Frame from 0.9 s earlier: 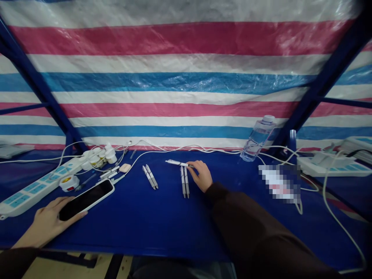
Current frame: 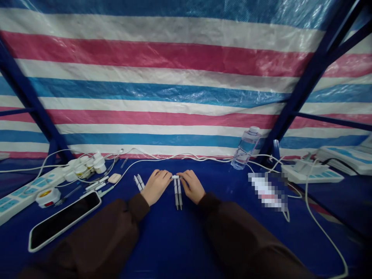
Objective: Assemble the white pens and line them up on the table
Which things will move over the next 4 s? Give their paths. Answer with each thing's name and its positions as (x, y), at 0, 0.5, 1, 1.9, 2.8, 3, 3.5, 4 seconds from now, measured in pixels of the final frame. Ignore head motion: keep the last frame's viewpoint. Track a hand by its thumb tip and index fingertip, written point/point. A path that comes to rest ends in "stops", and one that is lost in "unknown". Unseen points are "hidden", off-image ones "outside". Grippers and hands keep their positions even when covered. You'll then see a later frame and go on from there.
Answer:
white pen with grey grip: (175, 177) (175, 178) (173, 176) (161, 171) (160, 172) (160, 172) (162, 173) (164, 171)
left hand: (172, 180)/(173, 177) (172, 180)/(174, 177) (170, 178)/(171, 175) (163, 170)/(164, 170) (161, 168)/(162, 170) (162, 169)/(160, 170) (164, 171)/(162, 172) (165, 173)/(164, 172)
right hand: (181, 179)/(176, 175) (182, 178)/(178, 178) (182, 179)/(175, 175) (187, 171)/(189, 169) (190, 168)/(189, 168) stops

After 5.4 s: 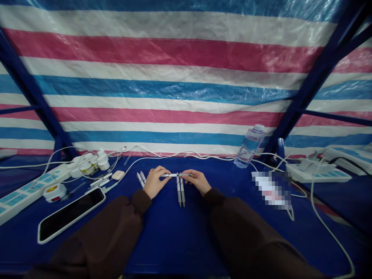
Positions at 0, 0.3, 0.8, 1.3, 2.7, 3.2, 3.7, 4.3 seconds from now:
white pen with grey grip: (175, 175) (175, 176) (174, 174) (174, 175) (174, 175) (174, 174) (174, 175) (166, 168)
left hand: (171, 176)/(171, 174) (171, 177)/(172, 175) (170, 176)/(170, 174) (171, 176)/(172, 174) (172, 176)/(173, 174) (171, 175)/(172, 174) (171, 176)/(171, 173) (158, 163)/(157, 159)
right hand: (182, 176)/(182, 174) (184, 171)/(184, 180) (189, 171)/(191, 176) (189, 168)/(192, 178) (187, 169)/(190, 178) (186, 170)/(190, 180) (186, 169)/(193, 183) (185, 171)/(191, 184)

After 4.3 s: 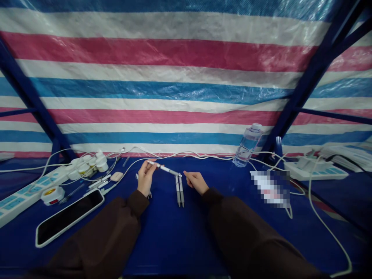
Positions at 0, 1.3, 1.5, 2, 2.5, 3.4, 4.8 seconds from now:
white pen with grey grip: (164, 168) (164, 179) (164, 181) (164, 183) (169, 188) (170, 190) (174, 191)
left hand: (157, 164)/(156, 159) (161, 166)/(157, 158) (163, 166)/(160, 162) (165, 168)/(162, 161) (172, 174)/(170, 169) (174, 176)/(175, 174) (172, 174)/(170, 172)
right hand: (184, 171)/(189, 184) (188, 167)/(189, 180) (188, 167)/(189, 180) (188, 167)/(189, 181) (184, 172)/(184, 178) (182, 176)/(178, 177) (183, 176)/(178, 176)

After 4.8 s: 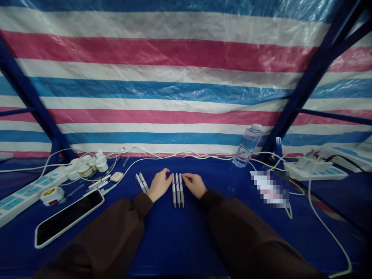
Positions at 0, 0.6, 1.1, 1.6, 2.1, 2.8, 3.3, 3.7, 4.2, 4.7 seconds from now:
white pen with grey grip: (144, 182) (147, 186) (162, 162) (169, 171) (177, 169) (177, 171) stops
left hand: (172, 174)/(170, 172) (148, 179)/(148, 167) (163, 168)/(161, 156) (171, 171)/(163, 168) (166, 166)/(166, 165) (161, 166)/(163, 177) stops
right hand: (183, 176)/(178, 176) (183, 176)/(179, 177) (184, 176)/(181, 175) (185, 172)/(182, 168) (191, 164)/(191, 175) (192, 165)/(195, 178) (189, 167)/(188, 172) (186, 170)/(188, 172) (186, 171)/(187, 166) (187, 175)/(182, 172)

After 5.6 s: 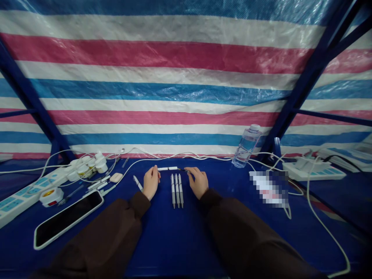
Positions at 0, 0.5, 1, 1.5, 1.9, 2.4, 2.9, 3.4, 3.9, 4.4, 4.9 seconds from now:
white pen with grey grip: (170, 168) (161, 162) (161, 162) (162, 162) (167, 166) (172, 169) stops
left hand: (157, 166)/(159, 176) (156, 166)/(157, 170) (156, 166)/(158, 170) (157, 166)/(158, 170) (159, 166)/(159, 174) (159, 166)/(161, 173) (161, 166)/(161, 171) stops
right hand: (190, 174)/(184, 169) (193, 167)/(194, 165) (192, 168)/(194, 165) (191, 169)/(193, 165) (191, 172)/(191, 169) (190, 173)/(187, 171) (185, 174)/(183, 174) (183, 175)/(182, 174) (184, 173)/(184, 180) (188, 170)/(189, 177) unknown

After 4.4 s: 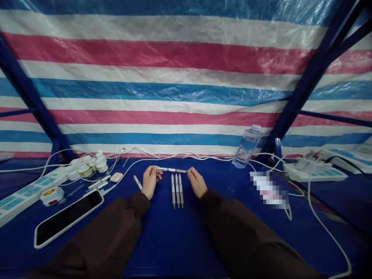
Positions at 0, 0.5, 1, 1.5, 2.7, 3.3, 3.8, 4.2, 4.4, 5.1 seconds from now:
white pen with grey grip: (172, 170) (174, 171) (173, 170) (174, 170) (164, 177) (164, 178) (164, 179) (163, 179) (164, 181) (168, 191)
left hand: (158, 165)/(159, 168) (160, 166)/(160, 169) (160, 166)/(161, 168) (160, 166)/(161, 168) (158, 165)/(155, 163) (160, 165)/(156, 160) (160, 165)/(157, 161) (160, 165)/(157, 160) (163, 167)/(160, 166) (170, 176)/(170, 176)

